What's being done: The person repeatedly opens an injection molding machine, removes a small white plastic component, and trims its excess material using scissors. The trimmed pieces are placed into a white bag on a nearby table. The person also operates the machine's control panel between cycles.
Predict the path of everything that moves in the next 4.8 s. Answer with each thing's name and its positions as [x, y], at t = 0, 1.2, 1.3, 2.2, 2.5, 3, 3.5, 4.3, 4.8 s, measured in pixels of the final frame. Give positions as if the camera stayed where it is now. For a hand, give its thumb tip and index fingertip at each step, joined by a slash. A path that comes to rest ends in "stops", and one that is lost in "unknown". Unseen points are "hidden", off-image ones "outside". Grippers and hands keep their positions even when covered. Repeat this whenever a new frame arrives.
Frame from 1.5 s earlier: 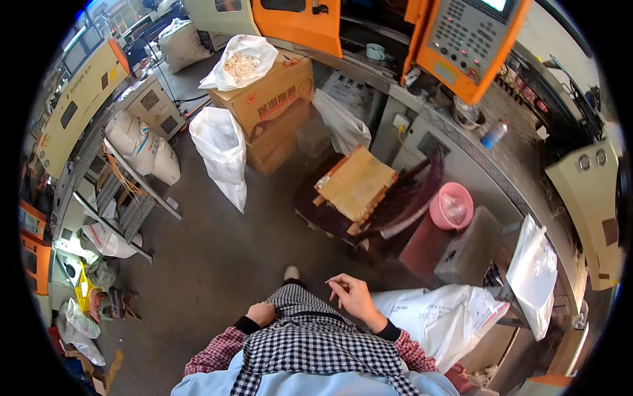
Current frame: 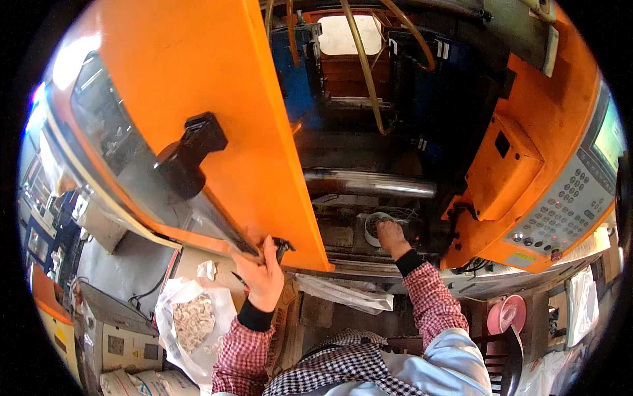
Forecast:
orange sliding machine door: [183, 129] [186, 163] [188, 161] [206, 160] stops
bunch of small metal inserts: hidden hidden hidden [380, 234] [383, 234] [373, 237] [353, 226] [338, 231] [325, 226]
left hand: [265, 240]/[244, 225] [226, 260]/[219, 259] [227, 261]/[214, 256] [342, 268]/[343, 260] [362, 245]/[362, 246] [366, 227]/[374, 231] [348, 225]/[354, 222] [335, 225]/[341, 227] [321, 222]/[329, 220]
right hand: [381, 225]/[386, 228] [331, 114]/[328, 101] [330, 114]/[328, 100] [387, 240]/[383, 236] [386, 238]/[384, 233] [380, 233]/[378, 228] [352, 156]/[353, 155] [327, 102]/[331, 95] [319, 139]/[318, 134]

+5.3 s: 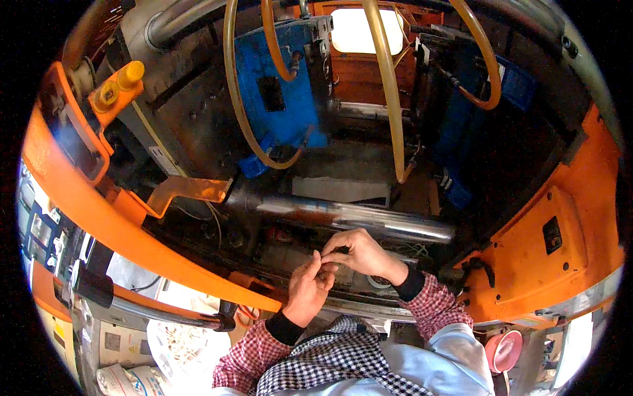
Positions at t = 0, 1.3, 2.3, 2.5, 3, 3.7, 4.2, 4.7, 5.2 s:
bunch of small metal inserts: [322, 261] [320, 271] [322, 280] hidden hidden hidden hidden hidden hidden
left hand: [312, 250]/[328, 255] [315, 265]/[322, 262] [314, 263]/[335, 272] [323, 272]/[340, 282] [318, 272]/[337, 280] [330, 294]/[344, 305] [335, 301]/[347, 310] [315, 329]/[313, 320] [193, 345]/[168, 333]
right hand: [327, 257]/[327, 251] [331, 94]/[339, 79] [340, 134]/[340, 132] [343, 74]/[346, 75] [327, 75]/[330, 69] [387, 272]/[386, 265] [383, 270]/[383, 266] [349, 124]/[349, 124] [328, 56]/[333, 57]

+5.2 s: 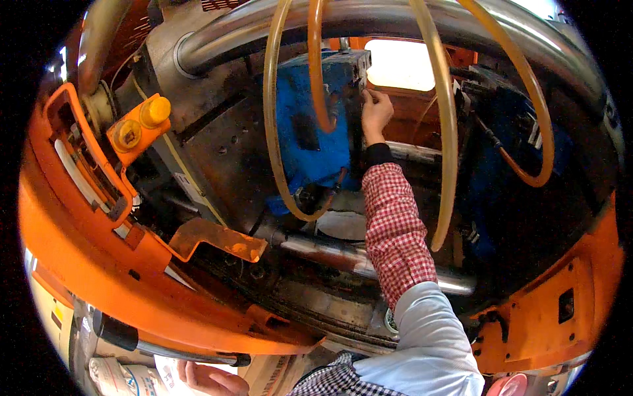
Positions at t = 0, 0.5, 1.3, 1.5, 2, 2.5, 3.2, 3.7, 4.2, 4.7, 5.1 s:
orange sliding machine door: [148, 302] [148, 302] [140, 257] [160, 237] [360, 303] [321, 300] [215, 282] stops
red-handled scissors: [256, 338] [256, 338] [256, 338] [256, 338] [256, 338] [256, 338] [256, 338] [256, 338] [256, 338] [272, 323] [244, 370]
white plastic runner with discs: hidden hidden hidden hidden hidden [215, 380] [215, 380] [224, 375] [205, 388] [212, 390] [202, 394]
left hand: [204, 372]/[180, 357] [211, 365]/[186, 348] [240, 344]/[238, 348] [264, 353]/[263, 355] outside/[406, 389] outside/[504, 392] outside/[269, 395] outside [220, 387]/[230, 386] [219, 393]/[224, 392] [206, 395]/[209, 395]
right hand: [365, 92]/[369, 93] [368, 89]/[372, 88] [372, 131]/[371, 119] [338, 326]/[343, 322] [369, 394]/[375, 395] [373, 391]/[377, 382] [295, 389]/[293, 383] [233, 368]/[234, 363] [230, 388]/[221, 384] [276, 335]/[279, 326] [245, 379]/[252, 372]

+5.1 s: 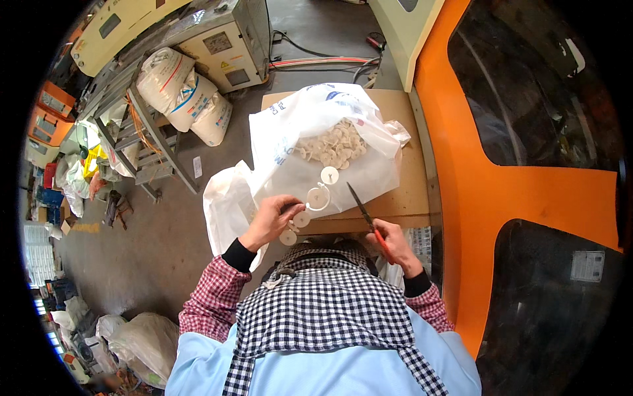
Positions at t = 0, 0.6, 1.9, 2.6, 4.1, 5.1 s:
red-handled scissors: [371, 224] [354, 220] [359, 209] [375, 197] [346, 213] [345, 216]
white plastic runner with discs: [309, 207] [302, 209] [305, 197] [306, 192] [303, 185] [304, 187]
left hand: [302, 207]/[302, 207] [297, 207]/[296, 206] [307, 190]/[303, 189] [307, 181]/[305, 183] [310, 185]/[311, 188] [313, 186]/[315, 187]
right hand: [367, 235]/[375, 234] [351, 227]/[364, 231] [353, 216]/[368, 216] [368, 200]/[373, 205] [343, 214]/[349, 234] [341, 219]/[345, 236]

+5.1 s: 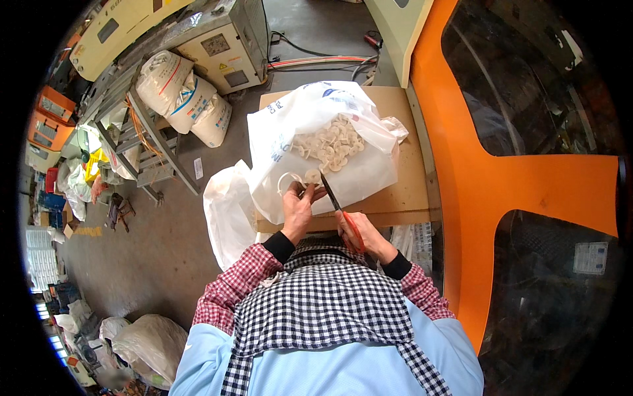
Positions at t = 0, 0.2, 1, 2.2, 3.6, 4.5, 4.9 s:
orange sliding machine door: [519, 183] [519, 183] [519, 183] [519, 183] [519, 183] [533, 231] [551, 249]
red-handled scissors: [342, 212] [341, 212] [410, 198] [405, 200] stops
white plastic runner with discs: [302, 184] [301, 184] [219, 232] hidden hidden hidden hidden
left hand: [312, 183]/[314, 184] [313, 183]/[315, 186] [225, 234]/[227, 235] [324, 192]/[329, 196] [322, 201]/[326, 199] [347, 249]/[348, 250] [355, 262]/[357, 263]
right hand: [339, 215]/[344, 232] [336, 220]/[338, 222] [407, 199]/[414, 208] [333, 194]/[333, 191] [331, 199]/[330, 192] outside outside

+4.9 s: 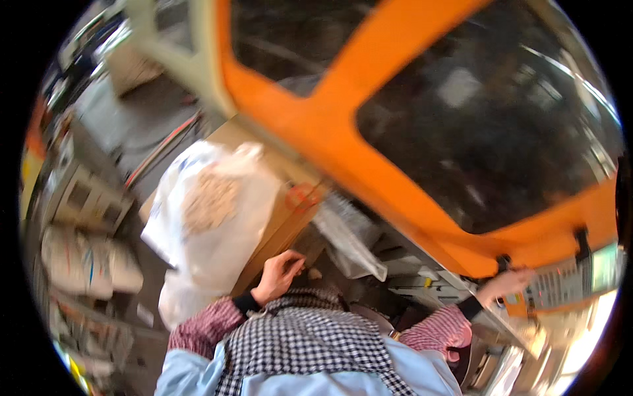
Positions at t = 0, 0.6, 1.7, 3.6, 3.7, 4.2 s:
orange sliding machine door: [425, 114] [464, 58] outside [431, 81] stops
white plastic runner with discs: hidden hidden [458, 73] [216, 240] [205, 242] hidden
left hand: [301, 261]/[303, 261] [434, 220]/[444, 195] [360, 146]/[356, 144] [201, 230]/[202, 233] [196, 227]/[198, 235] [403, 215]/[397, 226]
right hand: [530, 268]/[526, 266] [457, 230]/[475, 221] [469, 81]/[464, 81] [434, 211]/[435, 206] [428, 214]/[429, 206] [432, 209]/[433, 205]

